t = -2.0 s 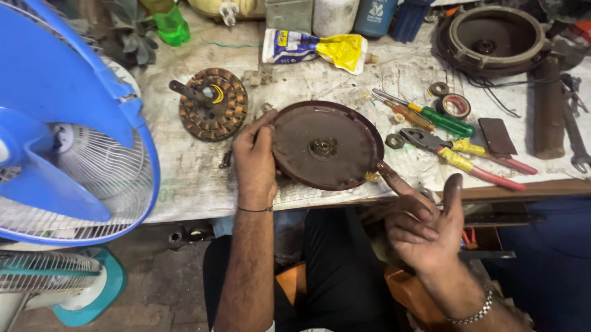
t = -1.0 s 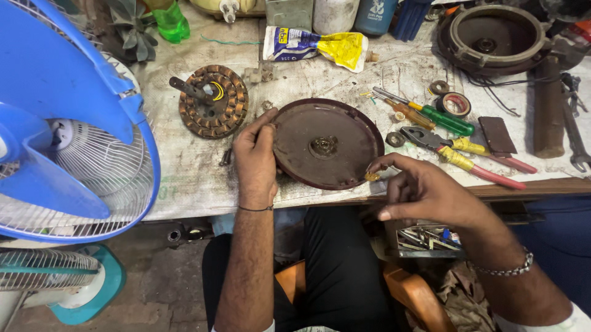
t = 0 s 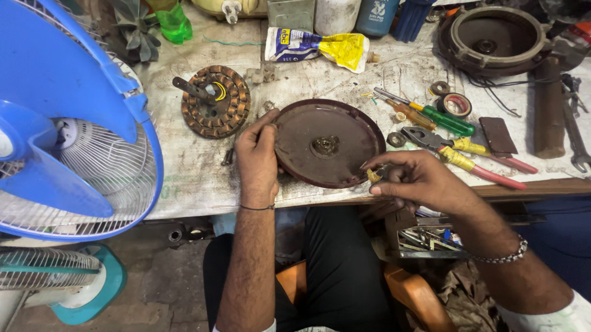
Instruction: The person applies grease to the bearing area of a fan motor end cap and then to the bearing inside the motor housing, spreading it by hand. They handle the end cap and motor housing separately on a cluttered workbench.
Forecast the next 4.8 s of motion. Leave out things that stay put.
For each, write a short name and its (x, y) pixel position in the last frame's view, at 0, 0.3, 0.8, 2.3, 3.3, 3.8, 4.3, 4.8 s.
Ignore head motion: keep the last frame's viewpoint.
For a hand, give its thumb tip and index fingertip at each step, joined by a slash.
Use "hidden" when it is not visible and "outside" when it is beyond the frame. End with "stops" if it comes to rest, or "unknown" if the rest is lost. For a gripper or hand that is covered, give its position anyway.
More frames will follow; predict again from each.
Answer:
left hand: (272, 128)/(277, 113) (271, 128)/(277, 113) (266, 125)/(274, 111) (275, 125)/(278, 107) (281, 139)/(279, 117) stops
right hand: (377, 191)/(366, 171) (383, 194)/(370, 153) (352, 218)/(392, 153) (381, 178)/(371, 168) (352, 168)/(339, 136) (349, 173)/(338, 135) (367, 157)/(348, 124) (354, 190)/(344, 147)

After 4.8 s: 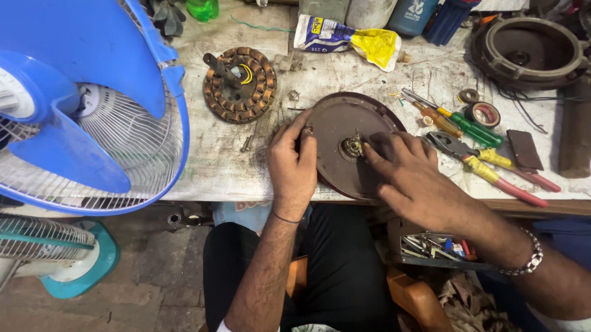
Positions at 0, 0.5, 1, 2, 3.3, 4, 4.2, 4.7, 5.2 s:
right hand: (379, 190)/(370, 145) (383, 188)/(364, 153) (374, 175)/(360, 135) (383, 169)/(358, 136) (380, 181)/(353, 140) (372, 195)/(359, 132) (377, 199)/(349, 138) (395, 191)/(355, 140) (392, 203)/(361, 145)

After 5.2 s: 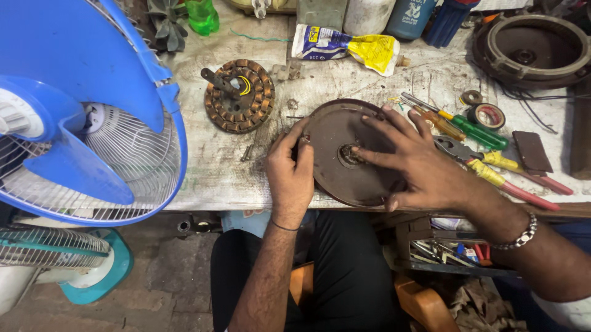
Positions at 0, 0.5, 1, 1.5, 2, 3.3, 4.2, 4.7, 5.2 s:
dark maroon round motor end cap: (353, 152) (352, 152) (353, 154) (355, 153) (356, 153) (357, 154) (359, 154) (348, 135) (348, 128)
maroon motor housing with silver ring: (532, 52) (532, 52) (532, 52) (532, 52) (532, 52) (532, 52) (532, 52) (532, 52) (545, 49)
left hand: (306, 142)/(306, 118) (304, 146)/(305, 120) (305, 143)/(303, 119) (308, 144)/(307, 119) (308, 145)/(307, 120) (310, 144)/(308, 120) (306, 144)/(306, 121) (298, 137)/(291, 114) (329, 138)/(310, 121)
right hand: (392, 209)/(362, 151) (377, 215)/(359, 154) (370, 204)/(353, 153) (380, 212)/(354, 146) (405, 205)/(371, 144) (399, 211)/(374, 158) (508, 155)/(409, 137) (488, 83)/outside (505, 79)/outside

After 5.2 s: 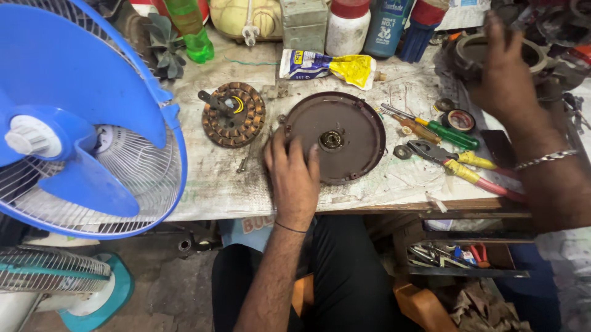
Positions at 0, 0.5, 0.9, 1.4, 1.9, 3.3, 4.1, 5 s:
dark maroon round motor end cap: (333, 138) (331, 135) (320, 118) (316, 106) stops
maroon motor housing with silver ring: (499, 60) (501, 59) (420, 141) (388, 180) (391, 179) (373, 161) (374, 162) (386, 165)
left hand: (317, 148)/(299, 134) (352, 182)/(333, 146) (329, 164)/(312, 154) (321, 146)/(306, 139) (356, 160)/(341, 142) (342, 153)/(327, 132) (338, 156)/(325, 137) (364, 173)/(336, 146)
right hand: (473, 88)/(491, 5) (494, 90)/(575, 25) (437, 184)/(500, 186) (404, 231)/(415, 221) (418, 243)/(411, 151) (387, 239)/(388, 155) (423, 230)/(476, 166) (415, 217)/(493, 189)

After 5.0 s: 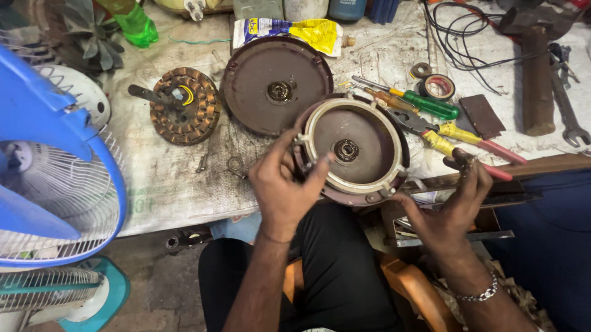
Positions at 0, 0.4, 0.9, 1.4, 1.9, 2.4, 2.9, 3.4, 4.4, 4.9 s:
maroon motor housing with silver ring: (351, 148) (356, 150) (365, 150) (338, 142) (315, 140) (322, 152) (309, 150) (331, 152) (289, 158) (284, 157)
left hand: (330, 157)/(299, 129) (335, 207)/(330, 174) (381, 197)/(380, 164) (369, 177)/(364, 154) (345, 176)/(339, 152) (354, 191)/(341, 167) (336, 188)/(322, 164) (342, 200)/(326, 181) (327, 193)/(317, 169) (321, 188)/(307, 166)
right hand: (392, 195)/(470, 161) (406, 182)/(493, 145) (407, 187)/(457, 132) (396, 173)/(429, 125) (393, 200)/(394, 152) (363, 213)/(416, 128) (370, 222)/(384, 151) (507, 259)/(409, 169) (394, 179)/(381, 120) (407, 191)/(374, 139)

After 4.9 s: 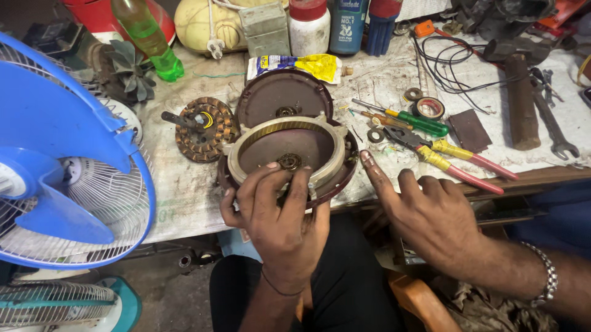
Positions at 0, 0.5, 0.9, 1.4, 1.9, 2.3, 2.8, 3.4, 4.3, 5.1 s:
maroon motor housing with silver ring: (288, 165) (303, 160) (310, 171) (298, 171) (305, 169) (310, 167) (300, 165) (306, 164) (334, 151) (331, 155)
left hand: (321, 193)/(307, 172) (325, 209)/(309, 195) (322, 235)/(304, 225) (325, 242)/(302, 228) (321, 222)/(326, 221) (314, 214)/(324, 210) (314, 212)/(305, 194) (317, 212)/(303, 192) (313, 193)/(327, 170) (303, 156)/(298, 155)
right hand: (401, 198)/(368, 151) (536, 247)/(395, 195) (502, 227)/(379, 219) (508, 227)/(397, 206) (384, 244)/(381, 192) (389, 251)/(373, 209) (399, 263)/(391, 174) (386, 291)/(387, 200) (368, 219)/(369, 148) (339, 228)/(336, 158)

